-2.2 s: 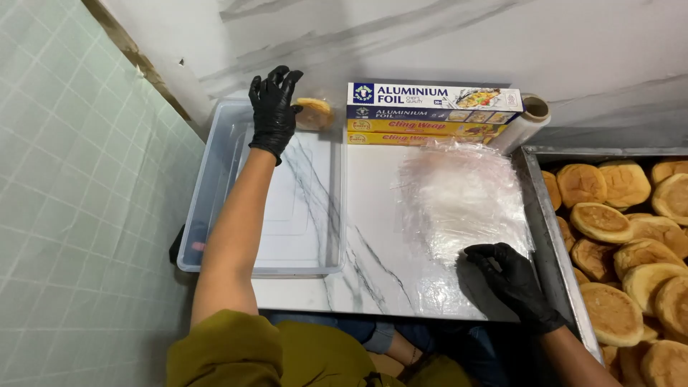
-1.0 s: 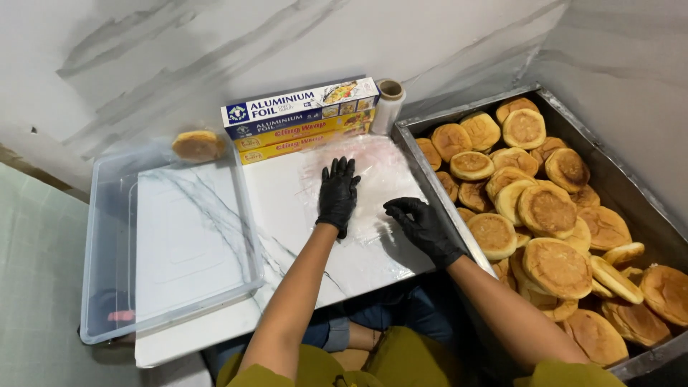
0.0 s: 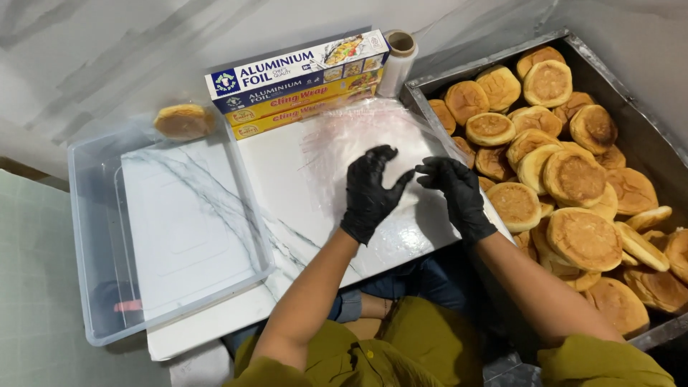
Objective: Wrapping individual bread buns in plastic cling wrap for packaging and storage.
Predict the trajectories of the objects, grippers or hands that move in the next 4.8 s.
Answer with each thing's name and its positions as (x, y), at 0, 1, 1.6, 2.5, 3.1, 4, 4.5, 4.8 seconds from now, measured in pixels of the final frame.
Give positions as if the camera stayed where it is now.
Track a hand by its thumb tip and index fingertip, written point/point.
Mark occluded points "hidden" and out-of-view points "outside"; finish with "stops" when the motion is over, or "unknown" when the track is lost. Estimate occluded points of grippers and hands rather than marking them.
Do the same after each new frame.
clear plastic bag: (396, 177) (402, 206) (399, 190) (413, 154) (401, 157) (421, 166) (404, 201) (403, 193)
left hand: (413, 171)/(397, 150) (398, 173)/(398, 165) (382, 149)/(374, 160) (393, 155)/(394, 147) (374, 142)/(369, 139) (392, 161)/(389, 160) (393, 162)/(391, 155) (393, 167)/(389, 162)
right hand: (441, 163)/(433, 160) (437, 161)/(433, 163) (411, 185)/(423, 156) (436, 170)/(434, 144) (433, 161)/(436, 149) (438, 158)/(437, 158) (436, 162)/(436, 158) (438, 165)/(443, 159)

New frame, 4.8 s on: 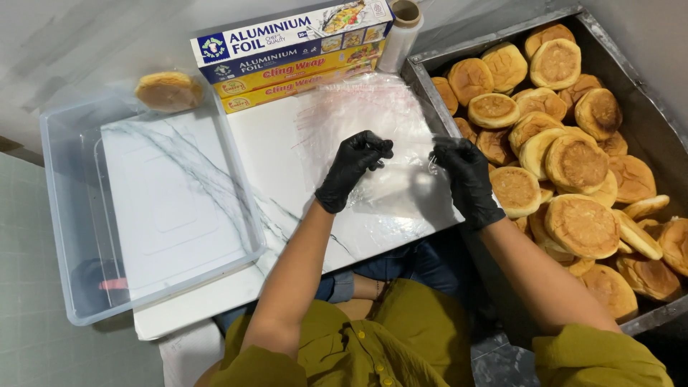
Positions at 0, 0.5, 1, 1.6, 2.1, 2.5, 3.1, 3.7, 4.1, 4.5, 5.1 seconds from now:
left hand: (391, 150)/(386, 144) (388, 156)/(390, 152) (376, 150)/(378, 146) (379, 149)/(379, 151) (375, 137)/(382, 147) (373, 133)/(377, 146) (373, 131)/(377, 130) (380, 147)/(377, 131) (343, 121)/(349, 118) (357, 118)/(387, 125) (391, 165)/(390, 162)
right hand: (437, 149)/(443, 143) (449, 157)/(446, 152) (439, 150)/(439, 153) (442, 146)/(439, 154) (440, 148)/(435, 158) (443, 148)/(438, 160) (448, 145)/(444, 155) (452, 144)/(448, 154) (453, 144)/(450, 155) (450, 149)/(450, 160) (444, 145)/(442, 162)

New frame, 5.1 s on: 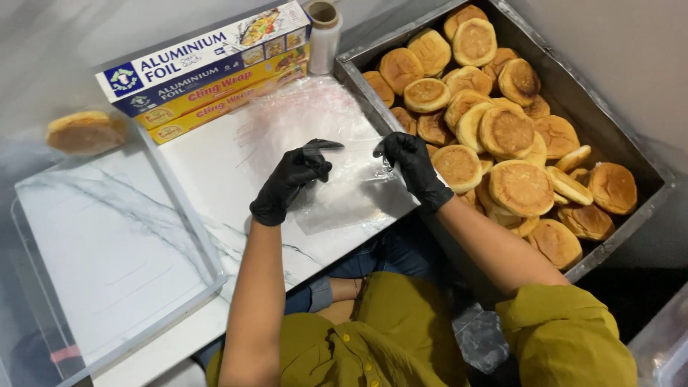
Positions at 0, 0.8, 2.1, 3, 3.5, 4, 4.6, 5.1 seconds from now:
clear plastic bag: (346, 188) (331, 197) (341, 206) (338, 191) (338, 195) stops
golden bread bun: (506, 131) (504, 130) (384, 137) (339, 143) (335, 154) stops
left hand: (334, 166)/(333, 164) (323, 171)/(321, 165) (328, 161)/(343, 151) (356, 154)/(327, 139) (319, 145)/(318, 145) (317, 144)/(318, 145) (320, 156)/(312, 148) (320, 153)/(313, 146)
right hand: (381, 137)/(383, 154) (480, 119)/(502, 101) (408, 111)/(404, 88) (355, 129)/(361, 103) (333, 151)/(338, 125) (340, 170)/(341, 137) (338, 173)/(337, 144) (336, 170)/(339, 139)

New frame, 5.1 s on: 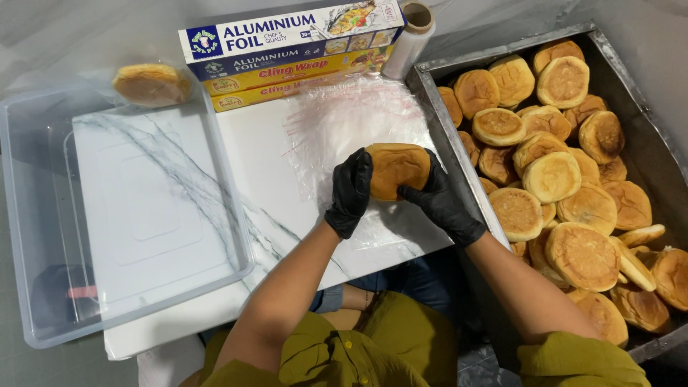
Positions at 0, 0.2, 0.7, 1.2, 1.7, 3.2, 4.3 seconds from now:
left hand: (376, 161)/(369, 151) (401, 164)/(382, 146) (402, 163)/(387, 149) (398, 161)/(386, 149) (381, 154)/(371, 148) (390, 149)/(391, 144) (404, 168)/(398, 154)
right hand: (394, 186)/(405, 153) (394, 185)/(413, 141) (399, 177)/(412, 141) (411, 163)/(413, 138) (414, 160)/(416, 141) (410, 167)/(420, 141) (427, 160)/(425, 150)

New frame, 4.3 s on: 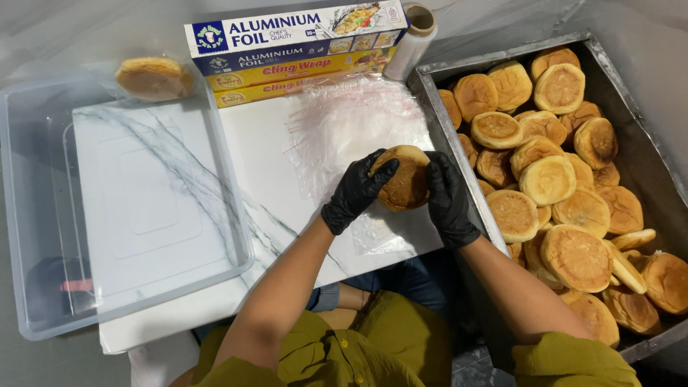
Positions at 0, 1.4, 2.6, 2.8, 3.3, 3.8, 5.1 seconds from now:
clear plastic bag: (385, 217) (369, 211) (394, 223) (395, 230) (397, 230) (389, 225) (395, 210)
golden bread bun: (401, 177) (381, 154) (430, 144) (432, 142) (429, 141) (419, 149) (415, 159)
left hand: (405, 167)/(399, 153) (377, 135)/(381, 144) (380, 205)/(400, 174) (386, 192)/(392, 167) (395, 204)/(399, 184) (393, 181)/(391, 176) (396, 165)/(382, 166)
right hand: (428, 160)/(425, 150) (380, 194)/(376, 160) (438, 143)/(444, 125) (435, 135)/(438, 121) (432, 135)/(438, 118) (418, 143)/(428, 125) (408, 181)/(425, 126)

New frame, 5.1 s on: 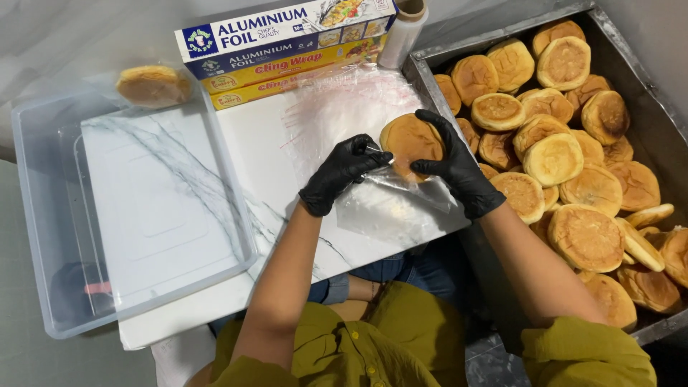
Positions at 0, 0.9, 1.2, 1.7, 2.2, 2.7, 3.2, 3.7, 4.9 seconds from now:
clear plastic bag: (393, 200) (396, 195) (391, 193) (394, 195) (398, 194) (397, 184) (386, 169) (395, 172) (405, 140)
golden bread bun: (412, 147) (413, 141) (412, 150) (410, 179) (408, 182) (405, 168) (389, 154) (398, 159) (413, 130)
left hand: (392, 155)/(379, 157) (384, 162)/(388, 164) (380, 152)/(382, 157) (388, 153)/(384, 155) (392, 153)/(379, 155) (397, 159)/(375, 151) (376, 132)/(357, 140) (382, 137)/(364, 148) (323, 107)/(344, 104)
right hand: (406, 170)/(420, 114) (431, 141)/(434, 104) (420, 161)/(421, 113) (411, 167)/(401, 143) (406, 170)/(402, 148) (420, 144)/(413, 127) (420, 148)/(424, 116) (423, 146)/(421, 120) (427, 131)/(436, 102)

